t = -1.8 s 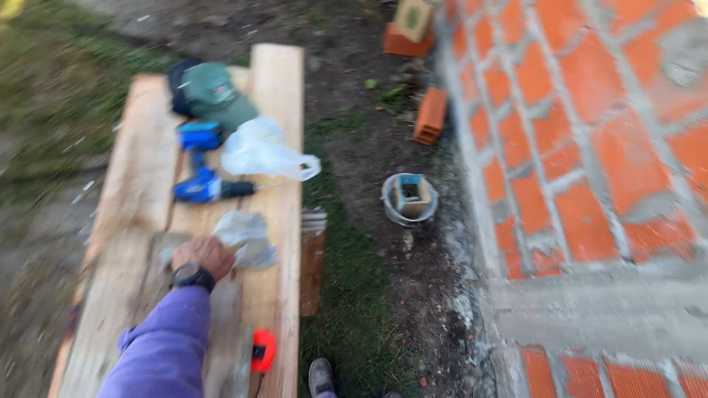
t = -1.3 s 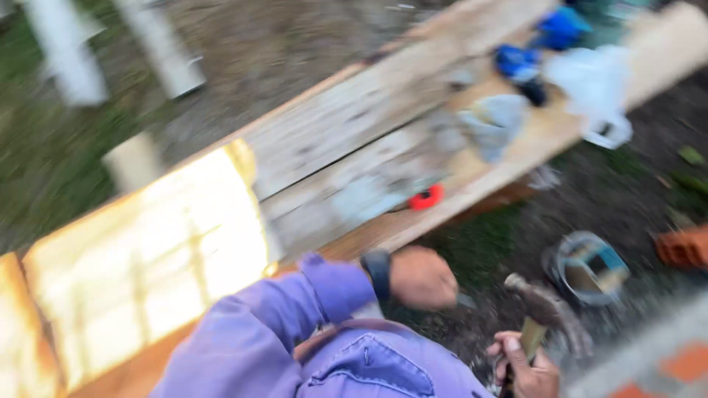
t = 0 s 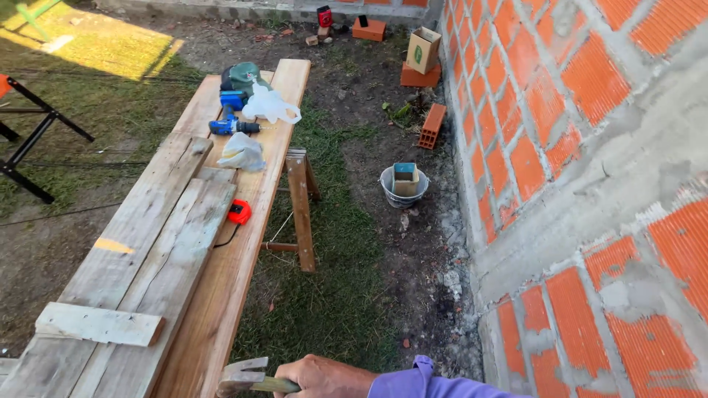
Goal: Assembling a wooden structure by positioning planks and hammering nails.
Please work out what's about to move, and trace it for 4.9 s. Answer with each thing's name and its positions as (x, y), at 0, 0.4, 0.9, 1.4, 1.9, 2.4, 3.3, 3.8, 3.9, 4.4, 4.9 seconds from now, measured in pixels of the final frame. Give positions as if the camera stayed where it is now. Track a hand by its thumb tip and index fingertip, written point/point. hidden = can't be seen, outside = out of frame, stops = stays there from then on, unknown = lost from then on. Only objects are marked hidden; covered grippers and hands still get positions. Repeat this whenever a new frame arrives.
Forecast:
claw hammer with yellow-green handle: (269, 384) outside outside outside outside outside outside outside outside outside outside

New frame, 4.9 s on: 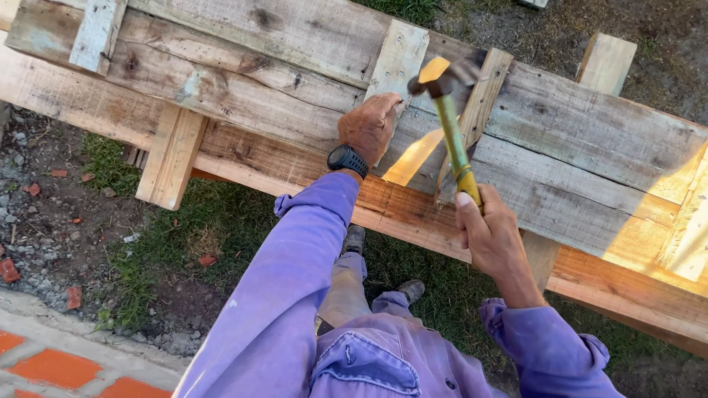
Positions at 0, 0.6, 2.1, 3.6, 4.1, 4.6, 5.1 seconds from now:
claw hammer with yellow-green handle: (452, 135) (490, 140) (646, 221) (440, 127) (422, 160) (622, 234) (431, 195)
left hand: (399, 106)/(401, 101) (361, 95)/(366, 88) (361, 99)/(363, 98) (360, 102)/(360, 104) stops
right hand: (463, 197)/(454, 204) (489, 204)/(474, 206) (569, 221)/(550, 189) (455, 187)/(442, 204) (435, 204)/(437, 216) (576, 228)/(543, 226) (440, 240)/(438, 258)

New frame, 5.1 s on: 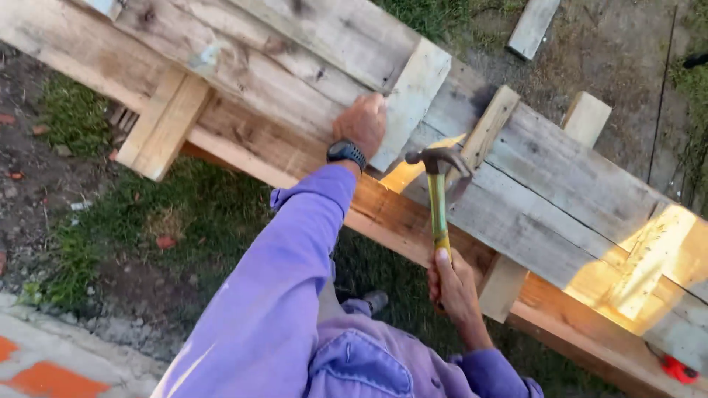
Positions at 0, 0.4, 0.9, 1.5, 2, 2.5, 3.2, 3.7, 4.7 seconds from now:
claw hammer with yellow-green handle: (438, 208) (430, 239) (475, 347) (580, 394) outside (681, 312) (669, 332) (653, 346) (652, 384)
small metal nail: hidden hidden (391, 95) (560, 243) hidden hidden hidden hidden (581, 304)
left hand: (386, 108)/(383, 109) (381, 108)/(379, 107) (381, 103)/(389, 94) (559, 247)/(557, 246) (638, 328)/(633, 321) (618, 322)/(621, 317) (621, 331)/(623, 327) (637, 325)/(631, 323) (584, 310)/(580, 306)
right hand: (441, 251)/(435, 268) (435, 280)/(427, 293) (464, 390)/outside outside outside (668, 344)/(650, 355) (679, 374)/(657, 376) (650, 380)/(627, 387) outside

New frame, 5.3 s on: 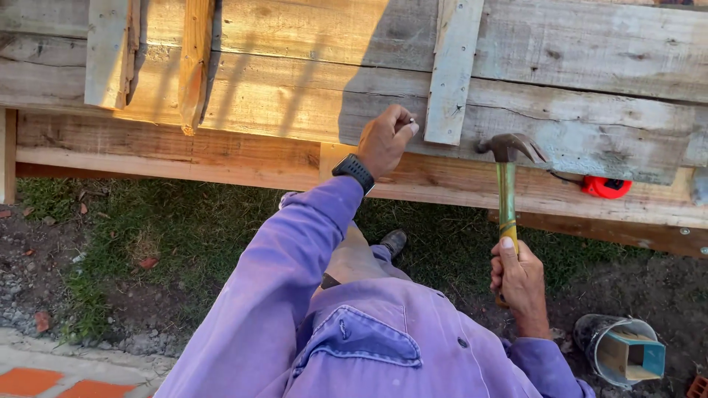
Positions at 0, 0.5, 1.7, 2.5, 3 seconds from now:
claw hammer with yellow-green handle: (507, 199) (476, 183) (490, 242) (562, 364) (688, 363)
left hand: (413, 127)/(410, 126) (428, 120)/(422, 117) (438, 111)/(437, 112) outside outside
right hand: (507, 237)/(493, 255) (479, 226)/(469, 241) (488, 283)/(488, 298) (544, 384)/(532, 385) (684, 395)/(668, 397)

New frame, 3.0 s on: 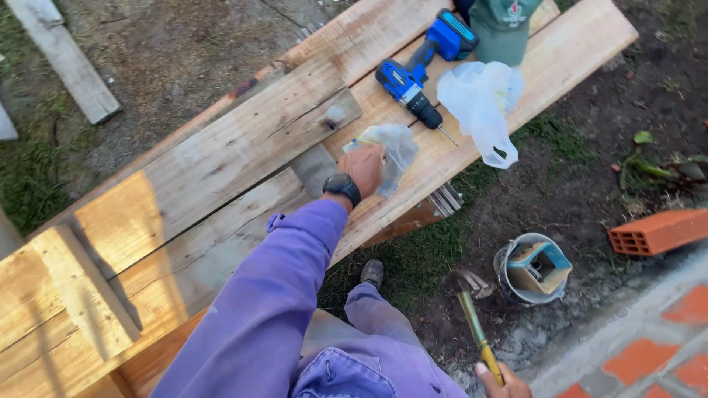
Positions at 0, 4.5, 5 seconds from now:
left hand: (378, 159)/(378, 163) outside outside

